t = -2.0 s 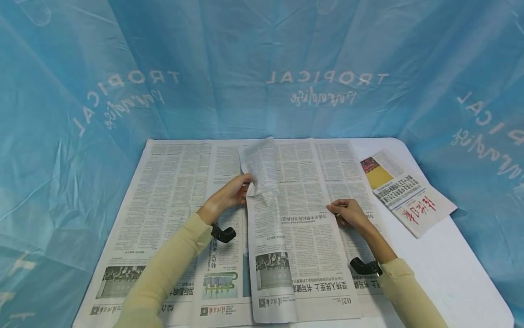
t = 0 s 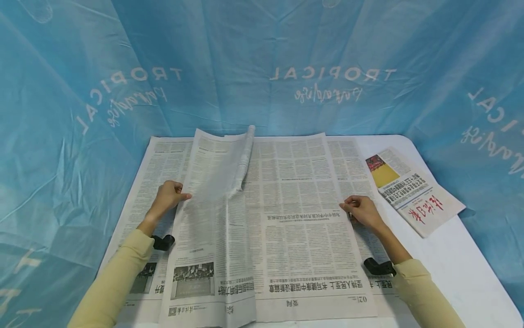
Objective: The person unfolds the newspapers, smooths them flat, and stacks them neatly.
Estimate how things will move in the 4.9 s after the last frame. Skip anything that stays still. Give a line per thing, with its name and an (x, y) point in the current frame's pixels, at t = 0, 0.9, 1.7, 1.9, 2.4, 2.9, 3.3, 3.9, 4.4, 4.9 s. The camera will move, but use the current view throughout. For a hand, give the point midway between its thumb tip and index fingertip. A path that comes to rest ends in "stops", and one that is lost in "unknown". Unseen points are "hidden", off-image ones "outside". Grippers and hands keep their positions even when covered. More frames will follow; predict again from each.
large black-and-white newspaper sheet: (264, 220) (254, 219) (256, 217) stops
left hand: (183, 193) (166, 195) (149, 194) (147, 197) (141, 208) (141, 209) (137, 201) (135, 198) stops
right hand: (343, 206) (360, 206) (376, 207) (377, 207) (377, 207) (376, 207) (377, 207) stops

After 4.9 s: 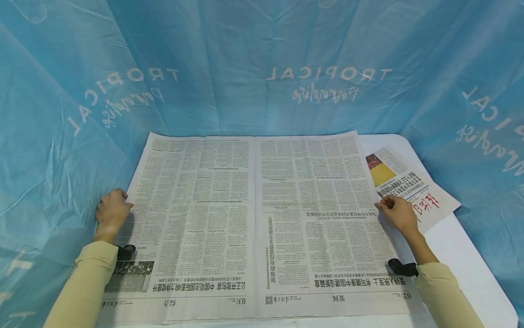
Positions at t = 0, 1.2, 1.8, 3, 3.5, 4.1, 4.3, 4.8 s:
folded newspaper with red masthead and yellow photo: (407, 189) (407, 189) (407, 189) (407, 189) (409, 189) (414, 191) (415, 192) (415, 198)
left hand: (128, 201) (126, 204) (126, 202) (209, 199) (238, 202) (268, 205) (272, 207) (273, 208)
right hand: (382, 206) (382, 206) (382, 207) (407, 218) (412, 221) (422, 224) (425, 224) (417, 231)

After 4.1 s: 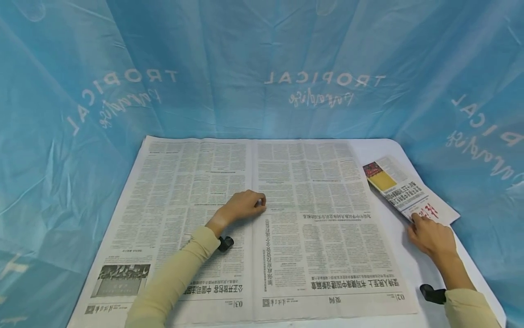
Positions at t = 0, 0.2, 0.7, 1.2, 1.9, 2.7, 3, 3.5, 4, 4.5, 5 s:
folded newspaper with red masthead and yellow photo: (407, 193) (408, 195) (408, 200) (391, 204) (375, 207) (344, 209) (337, 210) (322, 212) (314, 215) (310, 217) (307, 218)
right hand: (414, 226) (417, 225) (410, 232) (385, 233) (361, 234) (330, 241) (321, 243) (310, 249) (303, 254) (300, 257) (295, 260)

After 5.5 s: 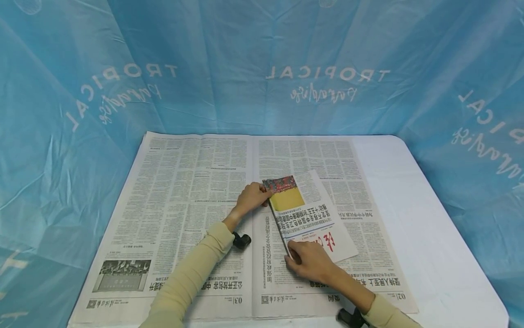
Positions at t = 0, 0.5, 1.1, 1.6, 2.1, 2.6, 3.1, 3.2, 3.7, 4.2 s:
folded newspaper with red masthead and yellow photo: (306, 219) (305, 219) (300, 221) (295, 225) (291, 227) (281, 226) (274, 226) stops
left hand: (271, 197) (271, 198) (269, 199) (267, 199) (263, 200) (254, 197) (247, 191) (246, 187) (251, 180) (252, 180)
right hand: (290, 260) (288, 259) (290, 243) (294, 242) (300, 242) (306, 244) stops

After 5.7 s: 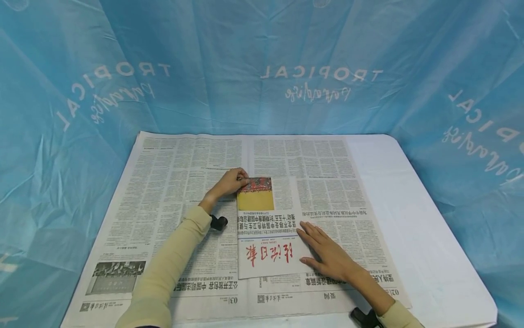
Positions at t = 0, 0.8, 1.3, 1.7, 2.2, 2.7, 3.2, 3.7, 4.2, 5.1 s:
folded newspaper with red masthead and yellow photo: (269, 223) (269, 222) (270, 221) (271, 220) (271, 220) (273, 221) (274, 225) (275, 228) (271, 228) (260, 233)
left hand: (250, 181) (249, 181) (248, 181) (248, 180) (248, 180) (247, 180) (248, 176) (248, 185) (247, 189) (240, 196)
right hand: (300, 245) (303, 241) (311, 222) (304, 223) (294, 235) (297, 235) (301, 235) stops

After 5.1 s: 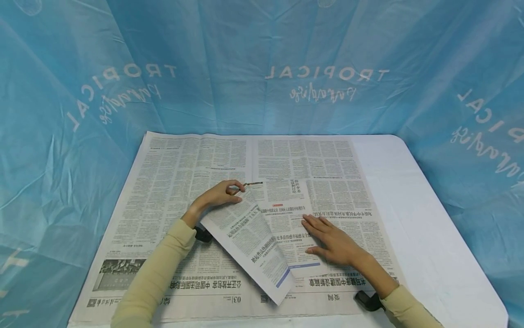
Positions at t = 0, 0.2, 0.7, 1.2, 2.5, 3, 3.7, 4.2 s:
left hand: (244, 196) (242, 197) (233, 200) (226, 200) (216, 199) (215, 204) (209, 205) (208, 205)

